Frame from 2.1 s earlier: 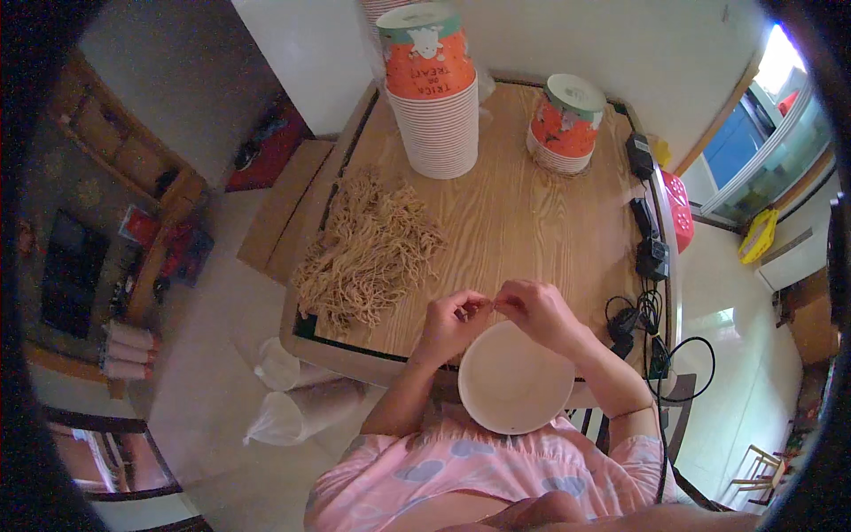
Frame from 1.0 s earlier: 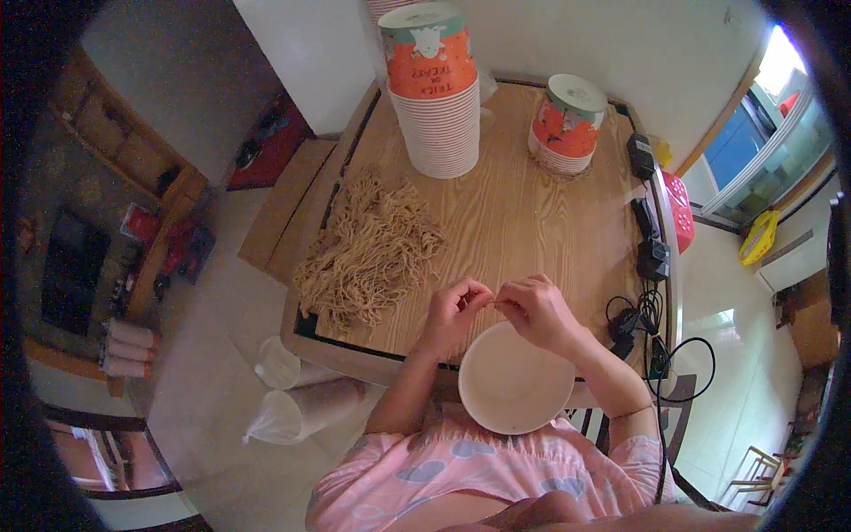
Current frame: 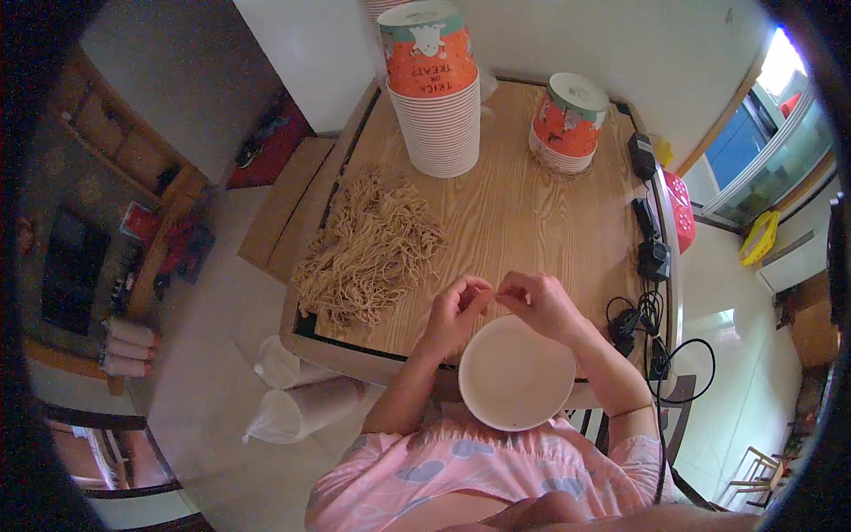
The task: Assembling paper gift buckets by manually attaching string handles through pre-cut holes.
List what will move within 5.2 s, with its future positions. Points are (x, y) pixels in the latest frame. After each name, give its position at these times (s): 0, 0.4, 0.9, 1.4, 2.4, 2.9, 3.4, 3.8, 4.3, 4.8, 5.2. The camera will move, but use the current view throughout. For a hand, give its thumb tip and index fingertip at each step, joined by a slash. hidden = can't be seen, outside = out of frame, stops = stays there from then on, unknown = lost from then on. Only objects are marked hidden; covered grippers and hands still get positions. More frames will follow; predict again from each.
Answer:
left hand: (489, 292)/(488, 292) (490, 297)/(488, 291) (492, 295)/(490, 288) (494, 298)/(490, 294) (495, 297)/(495, 290) (496, 292)/(495, 288) (500, 295)/(498, 282) (500, 296)/(497, 283) (495, 290)/(495, 290) (496, 290)/(496, 275) (497, 285)/(499, 277)

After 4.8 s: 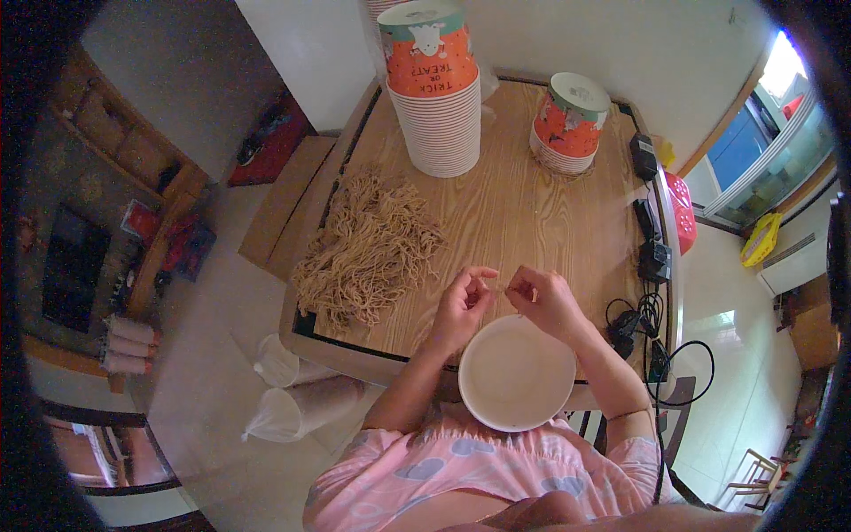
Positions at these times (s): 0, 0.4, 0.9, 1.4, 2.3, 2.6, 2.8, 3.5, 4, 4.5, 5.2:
right hand: (509, 294)/(516, 292) (509, 294)/(515, 292) (509, 293)/(515, 292) (506, 283)/(508, 293) (508, 278)/(504, 290) (509, 277)/(505, 287) (512, 277)/(507, 287) (513, 278)/(507, 288) (511, 279)/(506, 289) (512, 280)/(507, 288) (508, 293)/(510, 302)

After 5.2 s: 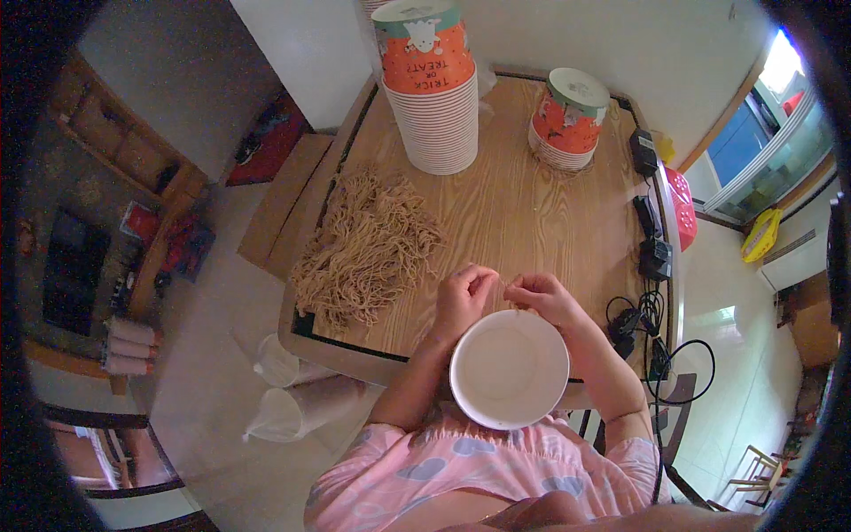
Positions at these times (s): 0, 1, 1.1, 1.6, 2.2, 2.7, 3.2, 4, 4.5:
orange paper bucket with white interior: (509, 368) (508, 351) (498, 348) (511, 351) (501, 351) (497, 344) (505, 383) stops
tan string handle: (504, 287) (497, 305) (492, 319) (509, 328) (510, 330) (500, 319) (507, 356) (511, 366) (508, 369)
left hand: (493, 277)/(490, 276) (487, 284)/(486, 282) (487, 290)/(486, 289) (496, 317)/(496, 305) (497, 327)/(498, 316) (485, 314)/(483, 311) (503, 355)/(502, 345) (503, 364)/(508, 356) (512, 361)/(515, 351)
right hand: (507, 291)/(510, 301) (510, 311)/(510, 312) (508, 335)/(507, 330) (522, 331)/(521, 324) (520, 326)/(518, 319) (516, 336)/(515, 322) (513, 370)/(514, 360) stops

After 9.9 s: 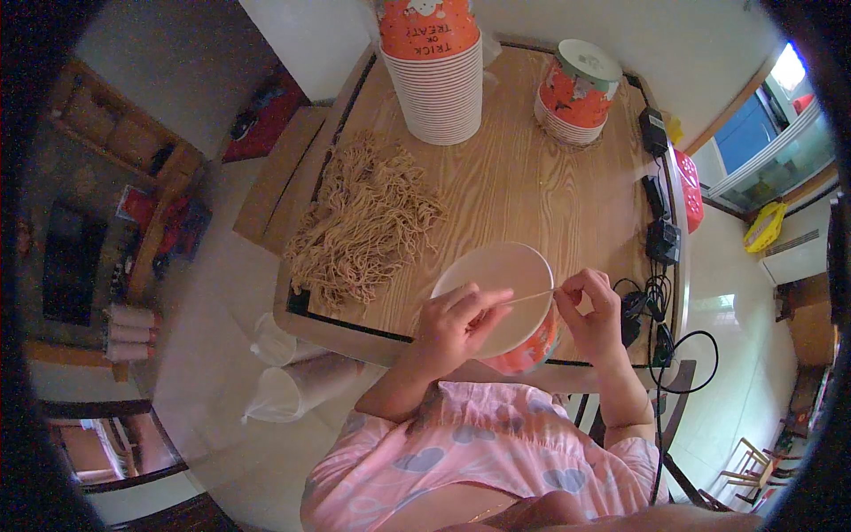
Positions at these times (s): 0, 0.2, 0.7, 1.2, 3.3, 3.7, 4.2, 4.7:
orange paper bucket with white interior: (503, 306) (508, 319) (497, 337) (496, 348) (502, 323) (501, 326) stops
tan string handle: (529, 297) (531, 298) hidden hidden (517, 338) (520, 341) (502, 356) (510, 358)
left hand: (504, 313)/(503, 303) (496, 311)/(496, 303) (452, 291)/(450, 286) (482, 277)/(479, 275) (511, 366)/(511, 360) (513, 372)/(516, 364) (496, 356)/(501, 332) (500, 373)/(508, 358)
right hand: (556, 298)/(566, 295) (561, 295)/(570, 294) (567, 328)/(574, 328) (560, 355)/(566, 357) (520, 343)/(522, 338) (530, 341)/(530, 340) (509, 358)/(509, 357) (505, 363)/(502, 362)

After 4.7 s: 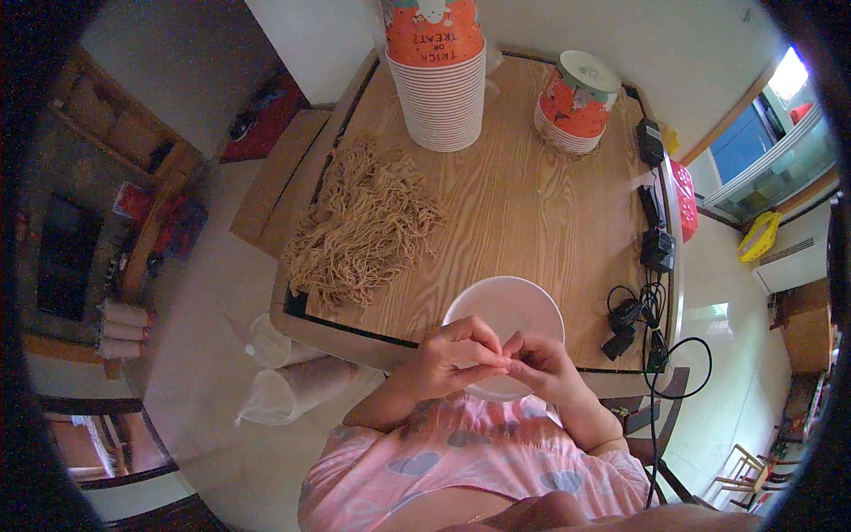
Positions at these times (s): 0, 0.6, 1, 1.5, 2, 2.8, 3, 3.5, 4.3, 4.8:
tan string handle: (509, 360) (506, 353) (497, 356) (501, 349) stops
left hand: (499, 374)/(508, 360) (498, 360)/(498, 351) (502, 361)/(508, 342) (493, 353)/(492, 344) (490, 352)/(489, 343) stops
right hand: (504, 365)/(501, 365) (507, 358)/(500, 356) (507, 356)/(505, 353) (508, 353)/(509, 352) (506, 353)/(508, 342) stops

